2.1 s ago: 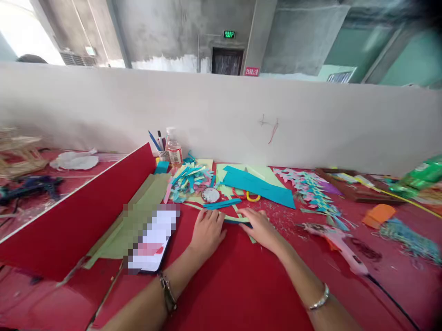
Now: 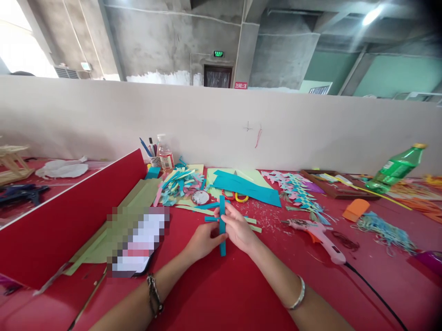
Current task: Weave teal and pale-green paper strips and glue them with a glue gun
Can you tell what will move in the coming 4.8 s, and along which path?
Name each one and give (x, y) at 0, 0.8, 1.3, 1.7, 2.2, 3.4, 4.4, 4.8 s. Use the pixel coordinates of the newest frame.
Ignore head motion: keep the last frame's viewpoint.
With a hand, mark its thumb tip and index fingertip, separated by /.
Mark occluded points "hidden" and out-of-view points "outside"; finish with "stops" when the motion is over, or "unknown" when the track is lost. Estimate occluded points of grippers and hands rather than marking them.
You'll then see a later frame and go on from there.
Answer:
teal paper strip: (222, 226) (227, 209) (233, 206) (233, 205) (233, 208) (228, 212) (222, 214) (224, 213)
left hand: (226, 234)/(221, 239) (220, 225)/(222, 231) (219, 222)/(221, 225) (219, 222)/(221, 223) (219, 223)/(221, 222) (215, 217)/(213, 225) (193, 217)/(184, 206) (217, 222)/(213, 208)
right hand: (222, 214)/(218, 205) (226, 209)/(220, 206) (224, 211)/(219, 212) (220, 214)/(218, 216) (225, 210)/(222, 212) (229, 207)/(229, 212) (231, 207)/(232, 211) (227, 210)/(226, 211)

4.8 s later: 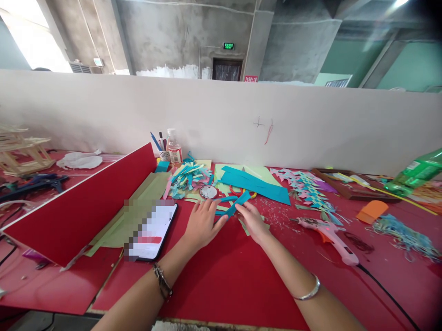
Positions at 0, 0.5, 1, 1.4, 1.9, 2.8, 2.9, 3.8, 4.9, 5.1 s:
teal paper strip: (235, 206) (235, 206) (235, 205) (233, 207) (244, 233) stops
teal paper strip: hidden hidden hidden hidden (210, 183) (209, 202) (208, 201) (207, 194) stops
pale-green paper strip: hidden hidden hidden (227, 210) (227, 210) (227, 210) (226, 209) (223, 208) (224, 199) (224, 200)
left hand: (225, 215)/(222, 202) (224, 216)/(226, 210) (214, 213)/(220, 207) (215, 209)/(217, 214) (213, 200)/(208, 214) (227, 220)/(226, 215) (226, 221)/(227, 215) (226, 218)/(225, 212) (221, 212)/(222, 207) (219, 206)/(222, 206)
right hand: (235, 204)/(234, 206) (236, 202)/(235, 208) (238, 201)/(239, 205) (247, 197)/(242, 198) (239, 206)/(236, 205) (238, 207)/(237, 209) (234, 213)/(233, 211) (234, 212)/(233, 215) (237, 207)/(234, 208) (237, 207)/(234, 207)

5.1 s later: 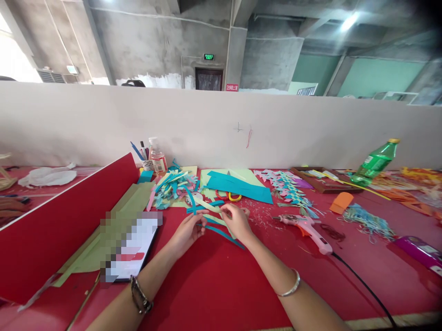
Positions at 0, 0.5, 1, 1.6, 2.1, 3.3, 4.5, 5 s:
teal paper strip: (192, 201) (176, 201) (204, 191) hidden hidden hidden hidden hidden
pale-green paper strip: (209, 206) (223, 220) (218, 213) (225, 220) (211, 240) (217, 213) (210, 220) (211, 219)
left hand: (203, 213)/(207, 213) (190, 207)/(204, 212) (192, 209)/(197, 215) (196, 213)/(191, 204) (214, 224)/(215, 210) (207, 218)/(209, 224) stops
right hand: (223, 212)/(220, 213) (225, 204)/(222, 205) (218, 222)/(216, 223) (225, 203)/(224, 206) (215, 215)/(214, 218) (225, 206)/(225, 201) (212, 220)/(218, 226) (213, 218)/(214, 222)

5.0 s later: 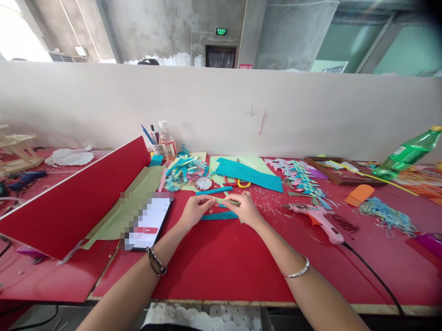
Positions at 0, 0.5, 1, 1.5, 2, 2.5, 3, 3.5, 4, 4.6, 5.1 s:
teal paper strip: (219, 216) (219, 216) (219, 216) (219, 216) (219, 216) (219, 216) (219, 216) (219, 216) (219, 216) (219, 216) (219, 227)
pale-green paper strip: (221, 201) (222, 201) (218, 195) (223, 188) (224, 188) (227, 190) (223, 198) (218, 206) (227, 197) (231, 188) (224, 185)
left hand: (218, 200)/(219, 204) (218, 200)/(219, 206) (208, 193)/(210, 199) (202, 190)/(205, 194) (204, 190)/(205, 194) (208, 193)/(210, 197) (196, 196)/(186, 181) (224, 208)/(223, 214) (220, 204)/(217, 214) (223, 216)/(221, 211) (219, 228)/(224, 214)
right hand: (222, 201)/(222, 205) (221, 202)/(223, 207) (230, 196)/(231, 199) (244, 184)/(241, 187) (246, 183)/(244, 186) (248, 183)/(246, 190) (240, 187)/(240, 194) (225, 195)/(226, 203) (238, 186)/(239, 193) (250, 184)/(249, 187) (231, 203)/(229, 186)

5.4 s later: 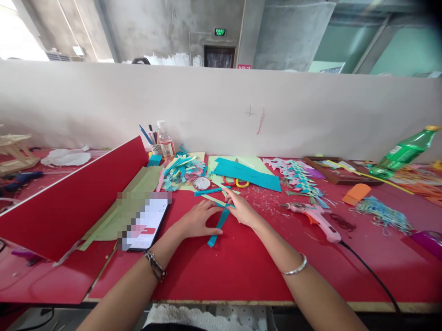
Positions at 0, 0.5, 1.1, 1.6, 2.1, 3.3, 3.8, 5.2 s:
teal paper strip: (218, 227) (217, 226) (208, 215) (212, 218) stops
pale-green paper strip: (217, 200) (223, 198) (243, 194) (222, 218) (213, 207) (228, 196) (222, 203) (217, 196)
left hand: (222, 234)/(226, 212) (217, 243)/(226, 216) (207, 205)/(212, 196) (218, 201)/(222, 198) (223, 208)/(223, 218) (217, 206)/(215, 214) (208, 206)/(212, 208) (206, 192)/(206, 199)
right hand: (228, 207)/(221, 188) (227, 201)/(228, 202) (240, 186)/(239, 191) (226, 198)/(227, 197) (223, 198)/(220, 190) (230, 192)/(231, 186) (229, 197)/(225, 185) (224, 201)/(225, 201)

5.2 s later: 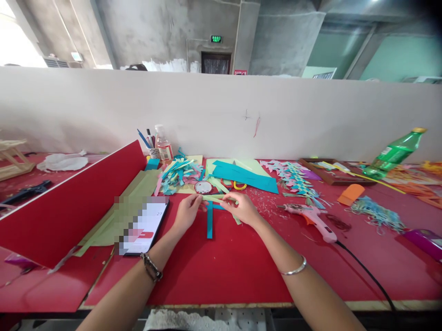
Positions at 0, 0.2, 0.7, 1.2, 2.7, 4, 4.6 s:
pale-green paper strip: (214, 199) (213, 196) (217, 199) (219, 202) (218, 189) (220, 194) (218, 203)
left hand: (204, 195)/(204, 202) (200, 193)/(201, 198) (205, 198)/(207, 202) (210, 201)/(214, 203) (197, 193)/(199, 196) (205, 196)/(207, 200) (208, 199)/(210, 203)
right hand: (222, 203)/(223, 204) (227, 198)/(230, 204) (231, 194)/(229, 186) (217, 204)/(217, 205) (240, 186)/(237, 193) (239, 188)/(238, 181) (218, 202)/(218, 205)

